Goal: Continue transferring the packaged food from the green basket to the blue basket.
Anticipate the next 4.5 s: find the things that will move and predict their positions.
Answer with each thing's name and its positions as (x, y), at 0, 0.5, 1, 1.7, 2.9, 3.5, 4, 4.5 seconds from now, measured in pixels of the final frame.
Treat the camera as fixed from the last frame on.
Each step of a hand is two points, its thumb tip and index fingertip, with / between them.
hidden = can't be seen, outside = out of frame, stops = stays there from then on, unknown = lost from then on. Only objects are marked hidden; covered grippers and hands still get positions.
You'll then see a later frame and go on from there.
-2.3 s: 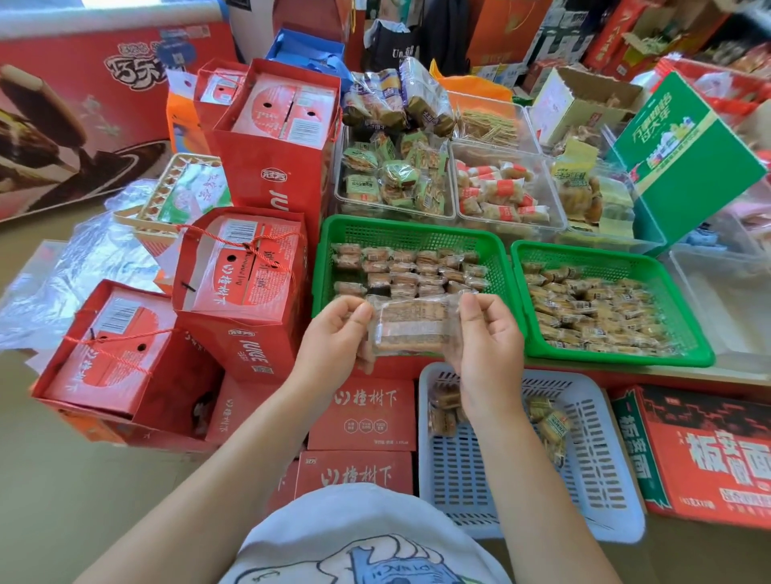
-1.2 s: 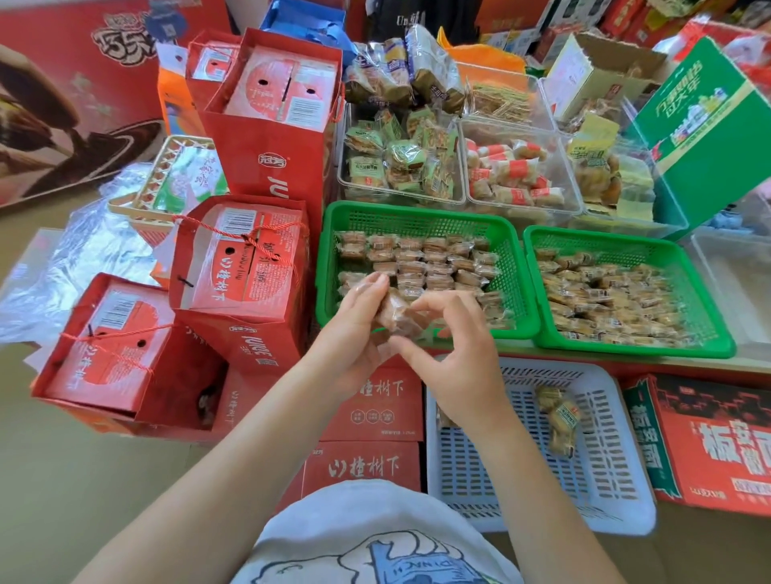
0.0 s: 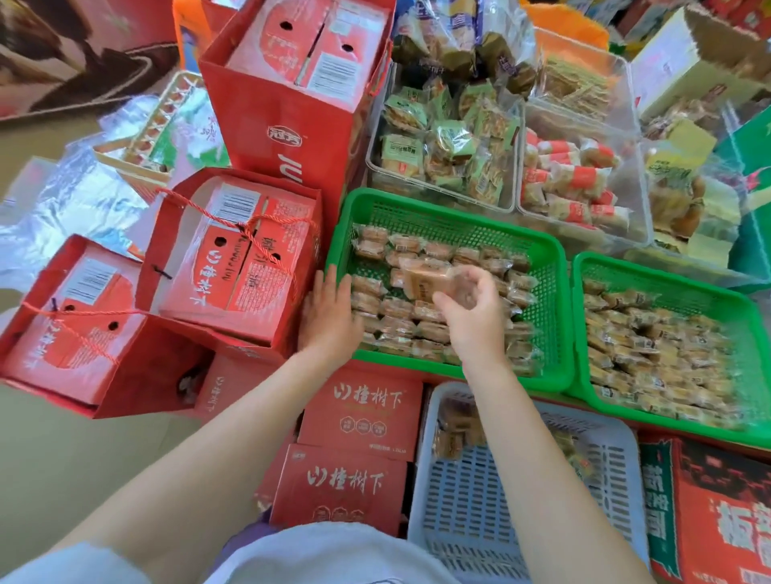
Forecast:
clear-wrapped brown biscuit packet: (431, 283) (361, 257) (371, 262) stops
clear-wrapped brown biscuit packet: hidden hidden hidden (400, 307) (460, 482) (473, 465) (440, 505) (436, 484)
left hand: (356, 311)/(338, 270) (350, 319)/(341, 276) (353, 325)/(359, 298) (349, 291)/(368, 288) (395, 491)/(391, 475) (382, 457)/(377, 467) (470, 567)/(458, 464) (448, 509)/(470, 431)
right hand: (440, 289)/(455, 268) (377, 269)/(373, 265) (381, 286)/(390, 287) (438, 300)/(425, 297) (556, 463)/(552, 499) (568, 456)/(572, 478) (531, 454)/(495, 457) (493, 422)/(485, 461)

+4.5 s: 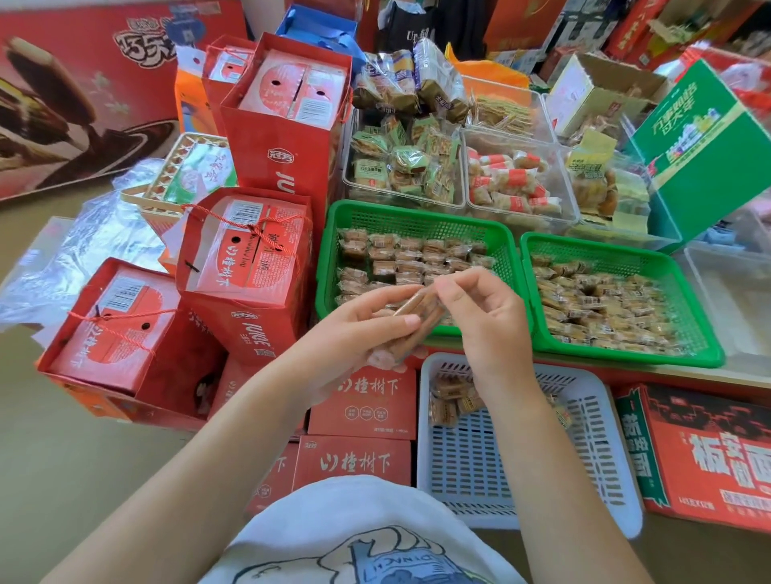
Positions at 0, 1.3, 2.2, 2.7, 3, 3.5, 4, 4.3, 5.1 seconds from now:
clear-wrapped brown biscuit packet: (410, 324) (389, 255) (353, 284) hidden hidden hidden hidden hidden hidden
left hand: (415, 323)/(429, 296) (364, 290)/(361, 259) (344, 308)/(335, 294) (352, 304)/(343, 284) (353, 303)/(345, 284) (352, 305)/(351, 284) (352, 302)/(349, 282) (353, 302)/(350, 283) (351, 319)/(345, 310)
right hand: (439, 278)/(436, 299) (396, 261)/(399, 251) (366, 293)/(363, 289) (362, 288)/(358, 287) (375, 288)/(369, 276) (377, 289)/(374, 274) (377, 288)/(377, 274) (385, 288)/(376, 278) (357, 289)/(359, 292)

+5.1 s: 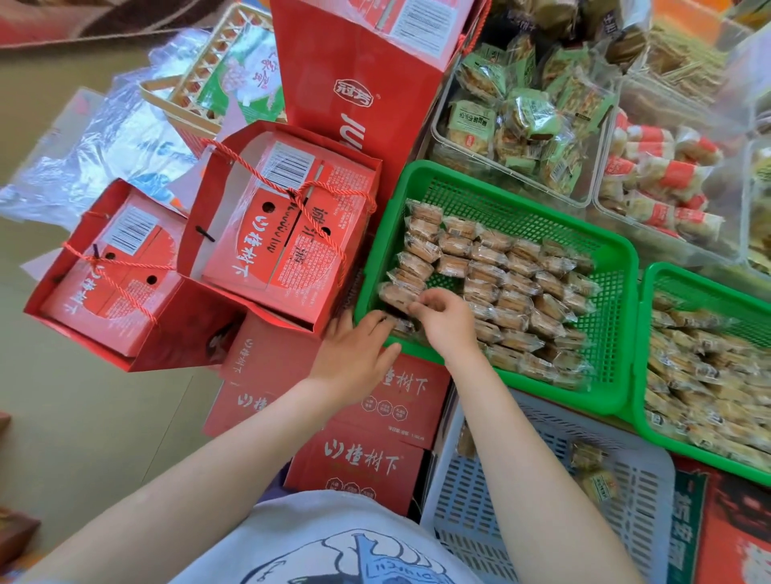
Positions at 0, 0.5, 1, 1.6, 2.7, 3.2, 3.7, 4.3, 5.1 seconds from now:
clear-wrapped brown biscuit packet: (401, 297) (455, 344) (501, 473) outside (535, 443) (478, 377) (469, 303) (422, 297) (414, 289)
left hand: (396, 341)/(391, 319) (429, 345)/(435, 311) (446, 426)/(461, 401) (453, 505)/(464, 539) (471, 467)/(481, 445) (459, 368)/(466, 346) (385, 273)/(388, 289) (398, 245)/(408, 261) (411, 319)/(404, 290)
right hand: (413, 300)/(415, 303) (487, 345)/(468, 328) (578, 482)/(569, 481) outside (586, 441)/(583, 450) (532, 372)/(518, 380) (472, 315)/(486, 296) (426, 310)/(432, 293) (420, 309)/(402, 303)

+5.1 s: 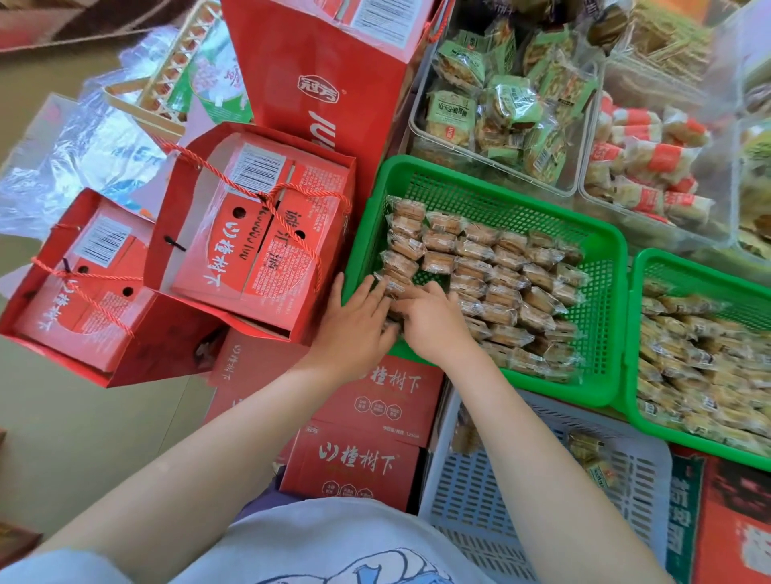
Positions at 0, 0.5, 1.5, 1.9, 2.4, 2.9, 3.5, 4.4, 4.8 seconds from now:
clear-wrapped brown biscuit packet: hidden hidden (474, 390) (501, 410) (484, 400) (460, 366) (434, 249) (429, 271) (420, 260)
left hand: (396, 320)/(388, 290) (397, 320)/(393, 290) (430, 338)/(463, 332) (436, 357)/(441, 388) (415, 352)/(435, 374) (406, 323)/(414, 342) (403, 315)/(390, 277) (395, 268)/(414, 219) (387, 284)/(402, 236)
right hand: (405, 310)/(386, 304) (419, 261)/(410, 273) (556, 380)/(513, 362) (606, 403)/(559, 402) (602, 391)/(567, 442) (529, 366)/(491, 358) (438, 255)/(452, 240) (445, 284)/(438, 253) (435, 277)/(435, 248)

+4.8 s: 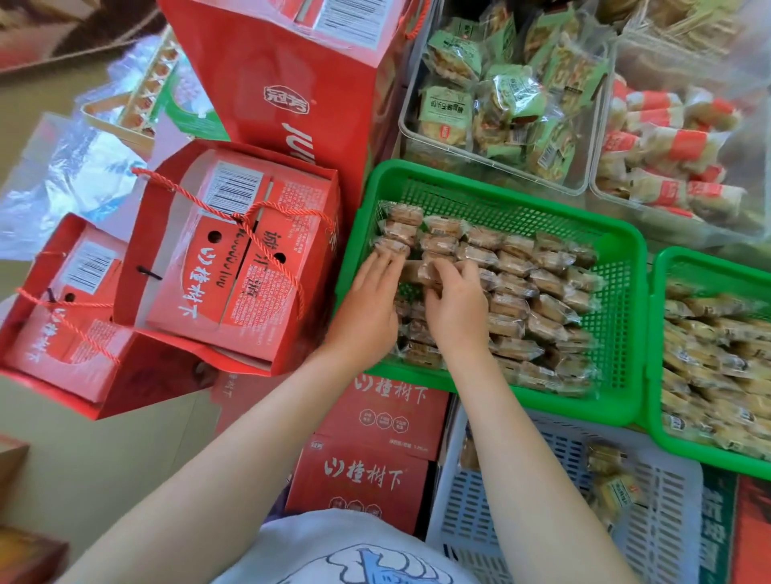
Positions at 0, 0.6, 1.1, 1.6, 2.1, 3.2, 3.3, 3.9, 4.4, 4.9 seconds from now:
clear-wrapped brown biscuit packet: (417, 272) (392, 266) hidden hidden hidden hidden hidden hidden hidden hidden
clear-wrapped brown biscuit packet: hidden hidden hidden hidden hidden (449, 491) (481, 553) outside (468, 551) (455, 384)
left hand: (381, 301)/(395, 249) (398, 321)/(390, 284) (387, 295)/(407, 252) (371, 374)/(369, 337) (354, 388)/(358, 333) (377, 510)/(374, 463) (389, 528)/(388, 542) outside (403, 508)/(382, 548) (335, 374)/(358, 372)
right hand: (433, 290)/(433, 259) (440, 309)/(423, 277) (433, 300)/(428, 269) (402, 286)/(404, 284) (406, 289)/(402, 284) (531, 484)/(495, 478) (598, 577)/(513, 508) outside (553, 561)/(549, 559) (454, 403)/(467, 365)

